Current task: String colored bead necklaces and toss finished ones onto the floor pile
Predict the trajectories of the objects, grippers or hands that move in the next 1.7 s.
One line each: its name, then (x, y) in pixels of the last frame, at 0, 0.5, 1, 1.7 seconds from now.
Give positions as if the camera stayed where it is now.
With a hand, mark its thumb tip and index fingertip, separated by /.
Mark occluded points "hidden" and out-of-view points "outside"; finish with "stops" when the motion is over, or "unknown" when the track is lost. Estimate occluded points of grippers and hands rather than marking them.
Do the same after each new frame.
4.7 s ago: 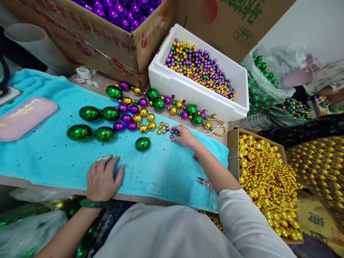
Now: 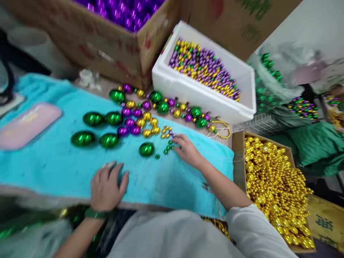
right hand: (175, 147)/(170, 141) (218, 80)/(213, 79) (202, 66)/(202, 66) (199, 153)/(195, 152)

